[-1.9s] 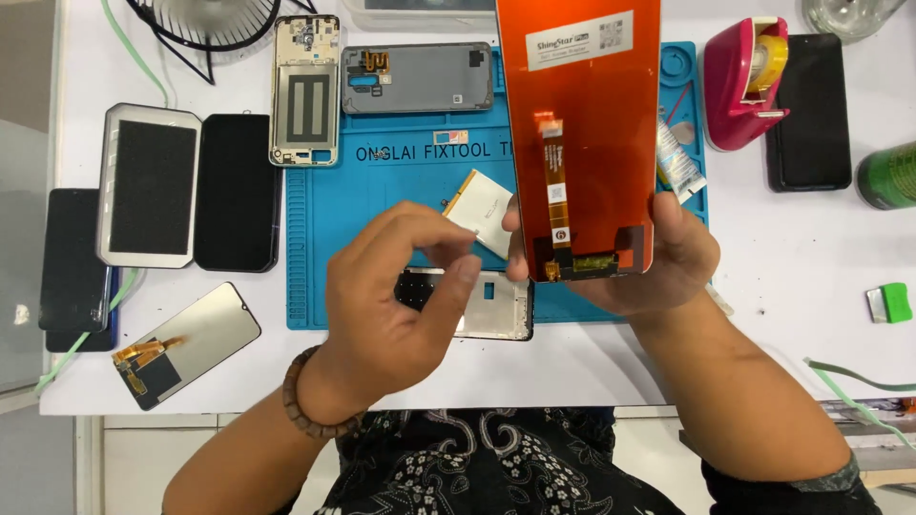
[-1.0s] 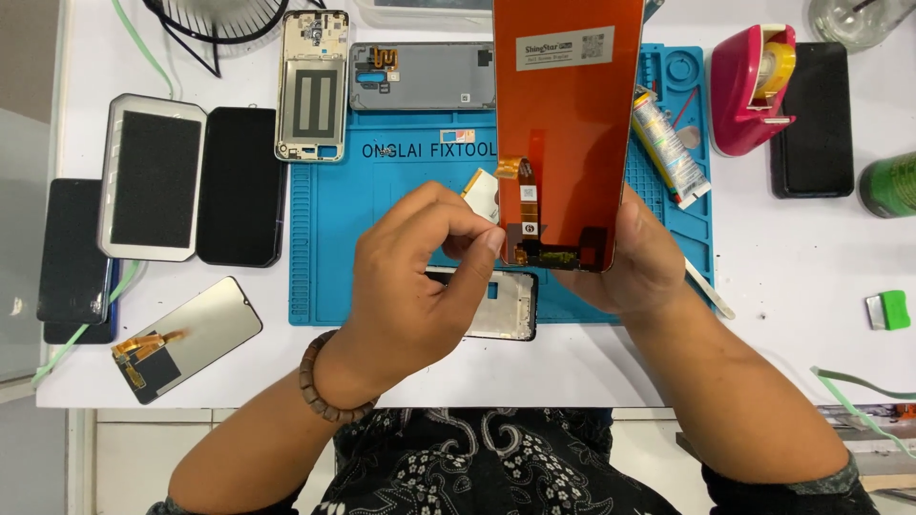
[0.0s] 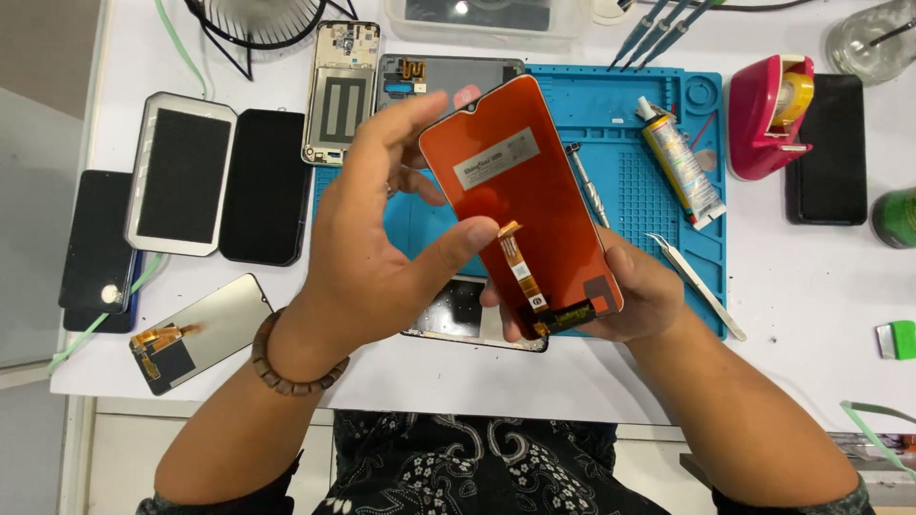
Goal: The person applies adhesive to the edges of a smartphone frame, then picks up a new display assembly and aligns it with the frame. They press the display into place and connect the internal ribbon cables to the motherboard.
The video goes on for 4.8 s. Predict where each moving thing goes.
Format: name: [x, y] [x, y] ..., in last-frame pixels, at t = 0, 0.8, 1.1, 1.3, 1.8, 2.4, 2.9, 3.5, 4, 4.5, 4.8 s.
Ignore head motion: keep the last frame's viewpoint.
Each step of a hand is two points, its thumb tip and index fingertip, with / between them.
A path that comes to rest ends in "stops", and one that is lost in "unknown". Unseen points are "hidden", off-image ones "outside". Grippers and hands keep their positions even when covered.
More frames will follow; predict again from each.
new display assembly with orange backing: [522, 207] [505, 268] [504, 288] [504, 293] [635, 173] [620, 266] [660, 281] [519, 488] [484, 498] [477, 467] [474, 462]
left hand: [487, 227]/[446, 102] [404, 178]/[343, 63] [552, 315]/[491, 244] [543, 247]/[463, 250] [399, 281]/[364, 194] [398, 278]/[386, 215] [441, 302]/[451, 266] [473, 407]/[465, 338] [474, 436]/[487, 393] [477, 403]/[487, 382] [478, 389]/[456, 366]
right hand: [614, 258]/[500, 247] [606, 290]/[494, 302] [576, 301]/[495, 323] [579, 300]/[489, 320] [606, 299]/[571, 287] [565, 344]/[553, 209] [541, 325]/[626, 177] [500, 460]/[523, 422] [514, 473]/[499, 392] [513, 447]/[518, 369] [515, 450]/[527, 372]

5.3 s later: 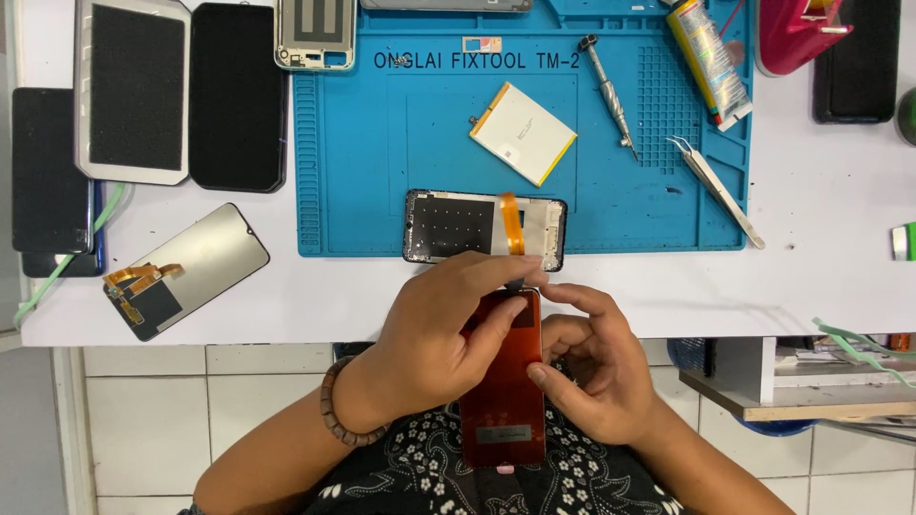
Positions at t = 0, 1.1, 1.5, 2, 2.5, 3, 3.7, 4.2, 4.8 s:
small blue adhesive liner: hidden [526, 274] hidden hidden hidden hidden [676, 173] stops
left hand: [519, 304]/[534, 258] [521, 307]/[527, 243] [526, 317]/[532, 253] [497, 317]/[528, 239] [488, 324]/[529, 237] [498, 312]/[530, 233] [500, 314]/[509, 234] [502, 324]/[517, 253] [519, 276]/[536, 239]
right hand: [534, 365]/[543, 291] [534, 278]/[530, 261] [536, 276]/[536, 279] [524, 319]/[527, 318] [534, 348]/[533, 349] [753, 181]/[733, 160] [568, 315]/[553, 315] [531, 332]/[528, 345] [529, 346]/[527, 354]

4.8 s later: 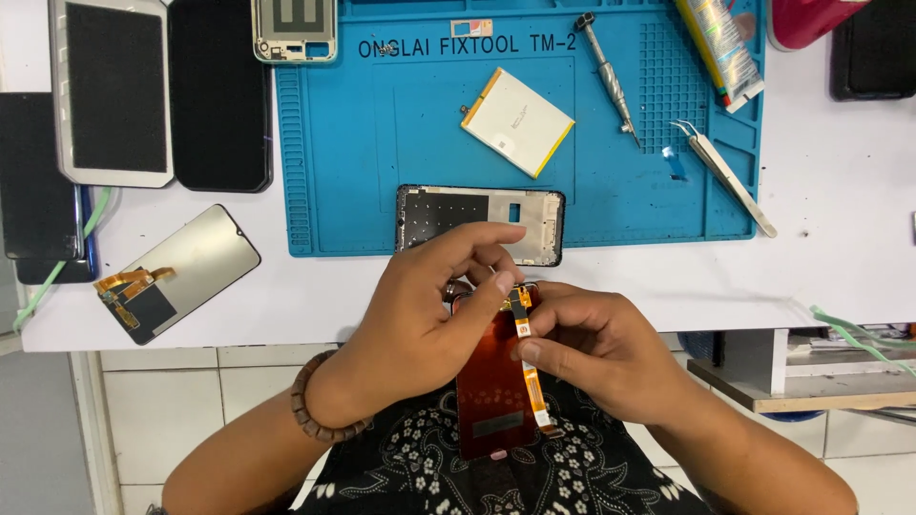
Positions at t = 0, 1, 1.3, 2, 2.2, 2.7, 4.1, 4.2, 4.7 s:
new display assembly with orange backing: [495, 372] [497, 371] [496, 371] [498, 371] [498, 371] [501, 369] [501, 367] [501, 367] [530, 280]
left hand: [507, 277]/[526, 237] [508, 283]/[511, 312] [510, 288]/[514, 314] [511, 296]/[521, 300] [515, 293]/[523, 305] [500, 292]/[514, 308] [501, 295]/[518, 305] [498, 295]/[520, 303] [429, 231]/[445, 211]
right hand: [521, 347]/[519, 355] [519, 345]/[518, 373] [517, 345]/[518, 372] [538, 318]/[549, 356] [537, 302]/[547, 290] [514, 316]/[525, 281] [532, 299]/[530, 302] [540, 298]/[531, 298] [506, 366]/[573, 229]

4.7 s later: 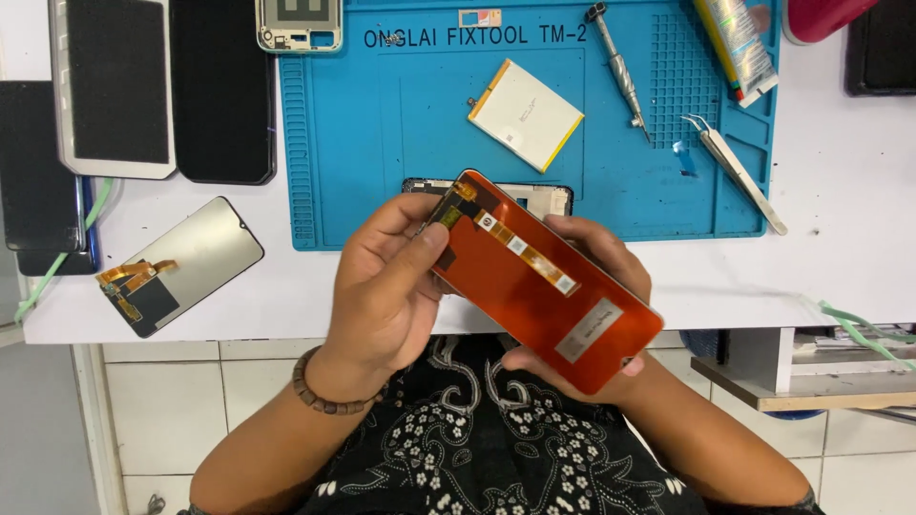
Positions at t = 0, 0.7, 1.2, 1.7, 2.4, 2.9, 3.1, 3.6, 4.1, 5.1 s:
new display assembly with orange backing: [541, 280] [601, 248] [600, 248] [606, 250] [693, 233] [615, 260] [625, 255] [628, 240] [618, 230] [733, 192]
left hand: [437, 230]/[454, 209] [459, 287]/[489, 232] [456, 288]/[486, 232] [463, 285]/[488, 233] [474, 280]/[464, 203] [525, 282]/[539, 265] [511, 283]/[522, 268] [509, 299]/[510, 288] [529, 316]/[506, 296] [431, 261]/[418, 169]
right hand: [515, 368]/[586, 229] [643, 310]/[642, 166] [637, 311]/[643, 168] [636, 313]/[650, 171] [712, 324]/[696, 148] [616, 356]/[575, 255] [636, 344]/[612, 202] [662, 307]/[595, 199] [675, 268]/[580, 199] [763, 255]/[697, 161]

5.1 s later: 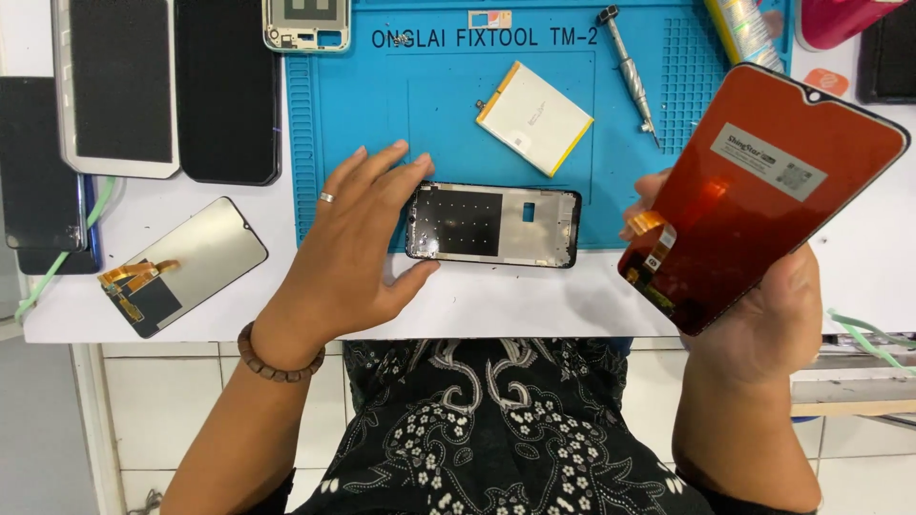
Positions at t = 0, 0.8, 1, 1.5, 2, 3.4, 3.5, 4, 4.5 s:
new display assembly with orange backing: [751, 197] [748, 185] [762, 179] [739, 178] [668, 176] [458, 189] stops
black and silver phone frame: [492, 225] [479, 219] [494, 218] [451, 188] [432, 195] stops
left hand: [440, 261]/[429, 169] [466, 273]/[431, 158] [494, 272]/[456, 155] [406, 225]/[368, 87] [377, 213]/[365, 91] [426, 219]/[393, 107] stops
right hand: [783, 262]/[714, 165] [786, 243]/[699, 151] [822, 252]/[733, 129] [779, 228]/[703, 140] [674, 252]/[656, 159] [473, 256]/[468, 151] stops

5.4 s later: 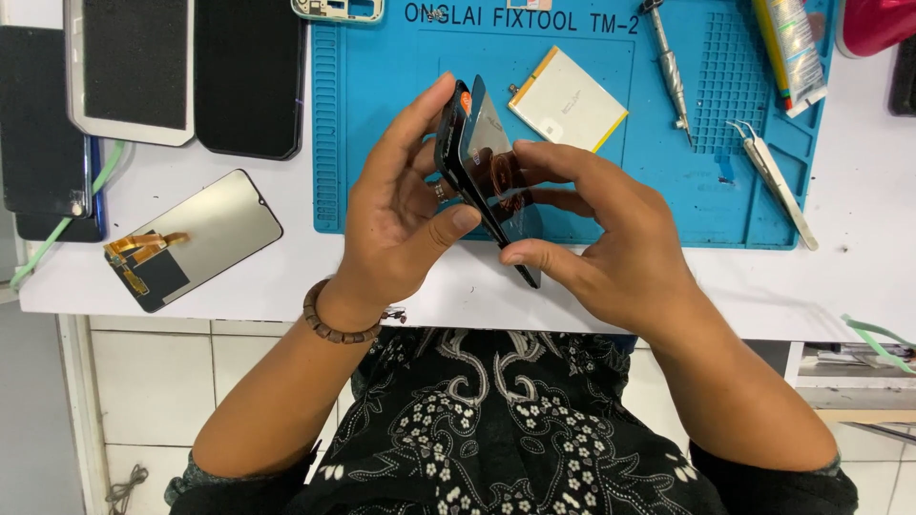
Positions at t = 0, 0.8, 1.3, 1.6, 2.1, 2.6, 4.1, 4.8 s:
new display assembly with orange backing: [497, 175] [486, 181] [484, 190] [501, 192] [509, 206] [518, 222] [500, 265] [444, 223]
black and silver phone frame: [479, 183] [480, 188] [481, 193] [501, 194] [509, 204] [518, 218] [500, 258] [444, 218]
left hand: [473, 214]/[445, 88] [476, 220]/[447, 95] [461, 238]/[438, 111] [469, 206]/[453, 133] [446, 209]/[442, 143] [428, 206]/[440, 177] [472, 230]/[480, 221] [361, 181]/[369, 167]
right hand: [505, 262]/[526, 152] [498, 263]/[508, 171] [480, 264]/[498, 184] [496, 250]/[520, 192] [594, 223]/[600, 209] [600, 236]/[610, 219] [588, 267]/[528, 243] [626, 232]/[629, 194]

